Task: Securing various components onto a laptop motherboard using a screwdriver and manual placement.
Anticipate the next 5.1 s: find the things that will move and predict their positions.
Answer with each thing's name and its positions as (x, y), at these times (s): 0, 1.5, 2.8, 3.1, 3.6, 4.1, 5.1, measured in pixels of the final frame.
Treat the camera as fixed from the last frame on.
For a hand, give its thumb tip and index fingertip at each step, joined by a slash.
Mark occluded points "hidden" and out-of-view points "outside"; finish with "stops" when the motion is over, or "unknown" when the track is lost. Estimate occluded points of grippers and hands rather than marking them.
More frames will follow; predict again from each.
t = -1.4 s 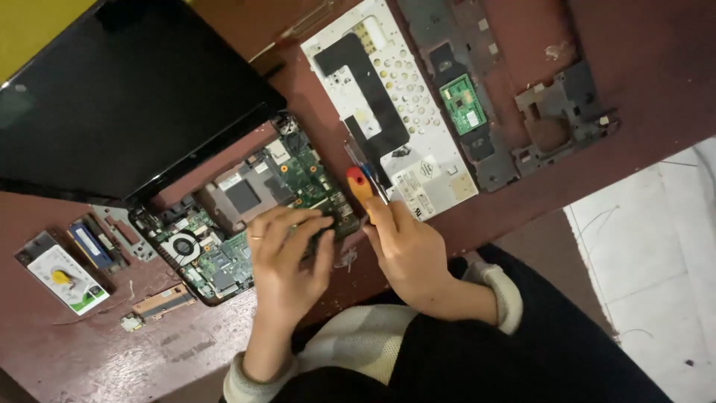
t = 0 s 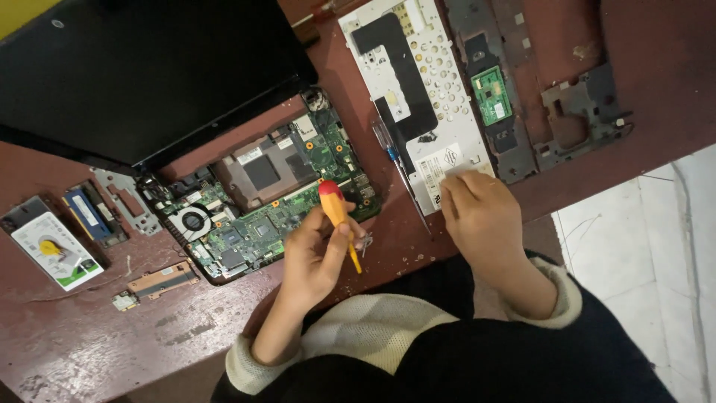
yellow-orange screwdriver with red cap: (337, 215) (236, 352) (258, 325) (308, 282) (312, 272) (313, 293) (338, 365)
tiny dark screw: hidden hidden hidden hidden hidden (234, 317) (189, 364)
left hand: (341, 225)/(353, 212) (265, 324)/(258, 321) (253, 340)/(268, 320) (217, 322)/(213, 289) (193, 317)/(201, 298) (233, 317)/(233, 308) (191, 365)/(190, 361)
right hand: (439, 184)/(444, 185) (270, 325)/(276, 329) (301, 353)/(277, 298) (313, 293)/(312, 275) (310, 282)/(315, 260) (323, 299)/(329, 271) outside/(375, 361)

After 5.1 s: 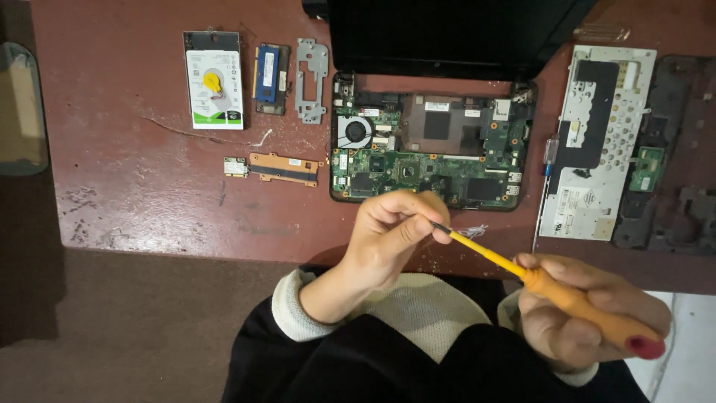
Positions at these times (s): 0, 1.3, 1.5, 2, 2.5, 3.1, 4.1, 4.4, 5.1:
yellow-orange screwdriver with red cap: (550, 290) (515, 271) (461, 231) (408, 227) (401, 227) (363, 240) (383, 221) (379, 219) (385, 210)
tiny dark screw: (432, 223) (406, 206) hidden hidden hidden hidden hidden hidden hidden
left hand: (430, 225)/(439, 220) (388, 238)/(382, 182) (336, 189)/(350, 164) (368, 199)/(367, 194) (373, 198)/(372, 196) (366, 256)/(361, 225) (377, 229)/(399, 188) (376, 220)/(382, 222) (381, 215)/(396, 207)
right hand: (586, 333)/(601, 297) (543, 293)/(572, 281) (462, 237)/(498, 239) (404, 236)/(428, 233) (393, 235)/(407, 224) (329, 252)/(383, 241) (375, 230)/(399, 217) (374, 255)/(360, 197) (387, 242)/(350, 182)

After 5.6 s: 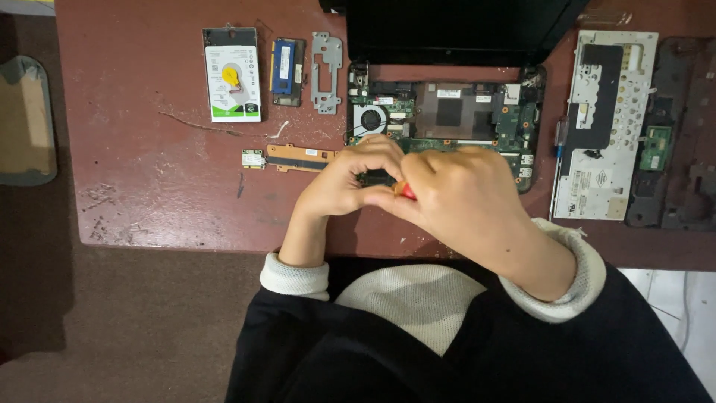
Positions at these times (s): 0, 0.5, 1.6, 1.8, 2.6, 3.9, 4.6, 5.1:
yellow-orange screwdriver with red cap: (404, 190) (402, 208) (402, 191) (573, 190) (589, 191) (543, 169) stops
left hand: (396, 205)/(405, 188) (399, 225)/(418, 178) (393, 195)/(394, 175) (397, 191)/(396, 175) (394, 185)/(400, 185) (381, 203)/(399, 185) (372, 202)/(396, 182) (376, 198)/(393, 177)
right hand: (365, 203)/(427, 192) (382, 213)/(415, 193) (394, 207)/(404, 201) (581, 166)/(634, 153) (583, 166)/(625, 155) (413, 181)/(412, 177) (410, 181)/(410, 176) (406, 180)/(409, 175)

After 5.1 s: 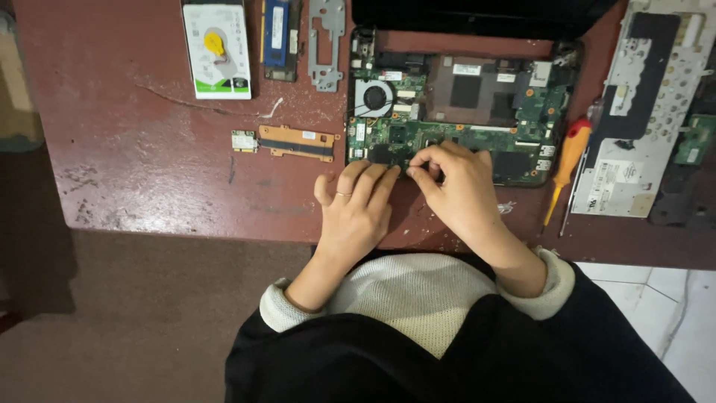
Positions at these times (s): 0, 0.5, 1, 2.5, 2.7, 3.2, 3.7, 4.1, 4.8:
copper heatsink plate: (295, 143) (295, 143) (295, 143) (295, 143) (295, 143) (295, 143) (295, 143) (287, 138) (440, 143)
left hand: (378, 192)/(397, 169) (414, 180)/(409, 168) (429, 179)/(417, 162) (465, 196)/(457, 139) (368, 152)/(358, 130) (269, 166)/(237, 122) (279, 157)/(272, 123) (273, 144)/(263, 125) (424, 151)/(432, 116)
right hand: (411, 171)/(415, 166) (440, 264)/(440, 252) (546, 245)/(529, 249) (491, 189)/(491, 184) (487, 190)/(492, 183) (482, 192)/(493, 187) (486, 191)/(499, 188) (482, 189)/(494, 184) (481, 191)/(494, 184)

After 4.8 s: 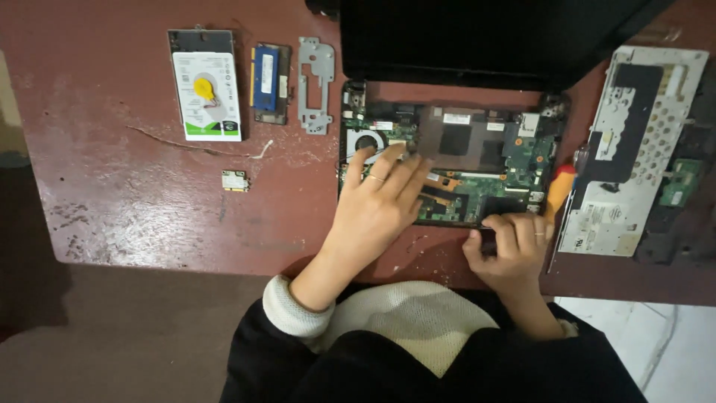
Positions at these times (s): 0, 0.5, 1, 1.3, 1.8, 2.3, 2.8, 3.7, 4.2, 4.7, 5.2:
yellow-orange screwdriver with red cap: (556, 197) (556, 197) (556, 197) (556, 197) (556, 197) (556, 197) (556, 197) (553, 200) (643, 351) (598, 342) (594, 333)
copper heatsink plate: (434, 190) (417, 182) (409, 178) (407, 178) (393, 180) (385, 181) (382, 183) (410, 194) stops
tiny dark screw: hidden hidden hidden hidden hidden hidden hidden hidden hidden (498, 265) (479, 245)
left hand: (418, 196)/(425, 166) (421, 229)/(422, 190) (416, 228)/(416, 188) (412, 228)/(413, 193) (278, 206)/(276, 198) (228, 193)/(224, 188) (231, 191)/(229, 190) (436, 217)/(438, 217) (501, 241)/(513, 246) (494, 258)/(506, 260) (477, 242)/(487, 243)
right hand: (475, 231)/(488, 224) (455, 234)/(463, 209) (425, 224)/(437, 185) (423, 223)/(436, 186) (416, 229)/(432, 189) (413, 223)/(437, 190) (413, 223)/(436, 190) (536, 205)/(566, 203) (641, 375)/(674, 377) (595, 346)/(609, 338) (597, 336)/(610, 324)

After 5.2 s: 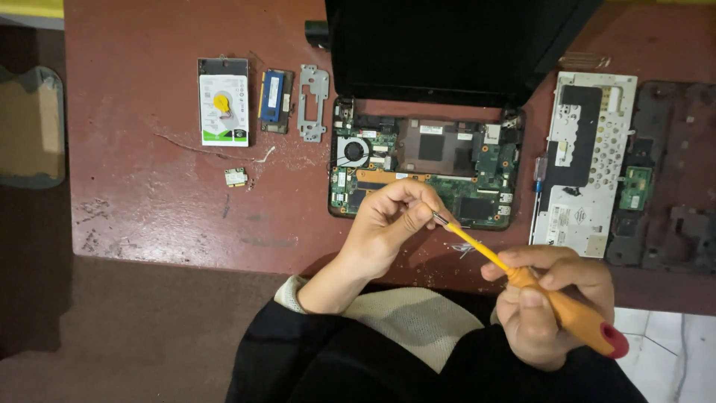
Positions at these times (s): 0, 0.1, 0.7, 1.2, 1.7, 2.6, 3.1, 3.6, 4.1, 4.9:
yellow-orange screwdriver with red cap: (535, 289) (530, 284) (505, 275) (487, 259) (490, 209) (436, 208) (443, 211) (434, 203) (440, 210) (449, 219)
tiny dark screw: (432, 210) (427, 209) (413, 205) (395, 196) (419, 197) hidden hidden hidden hidden hidden
left hand: (430, 208)/(438, 209) (427, 206)/(434, 209) (411, 203)/(420, 207) (403, 207)/(405, 180) (392, 199)/(391, 192) (390, 201)/(391, 192) (445, 222)/(451, 205) (433, 239)/(464, 185) (437, 211)/(457, 206) (367, 215)/(368, 189)
right hand: (532, 284)/(546, 277) (527, 281)/(540, 274) (499, 272)/(522, 269) (480, 258)/(514, 242) (469, 201)/(497, 198) (447, 236)/(437, 190) (416, 220)/(473, 235) (446, 219)/(431, 208) (427, 199)/(438, 195) (424, 211)/(443, 212)

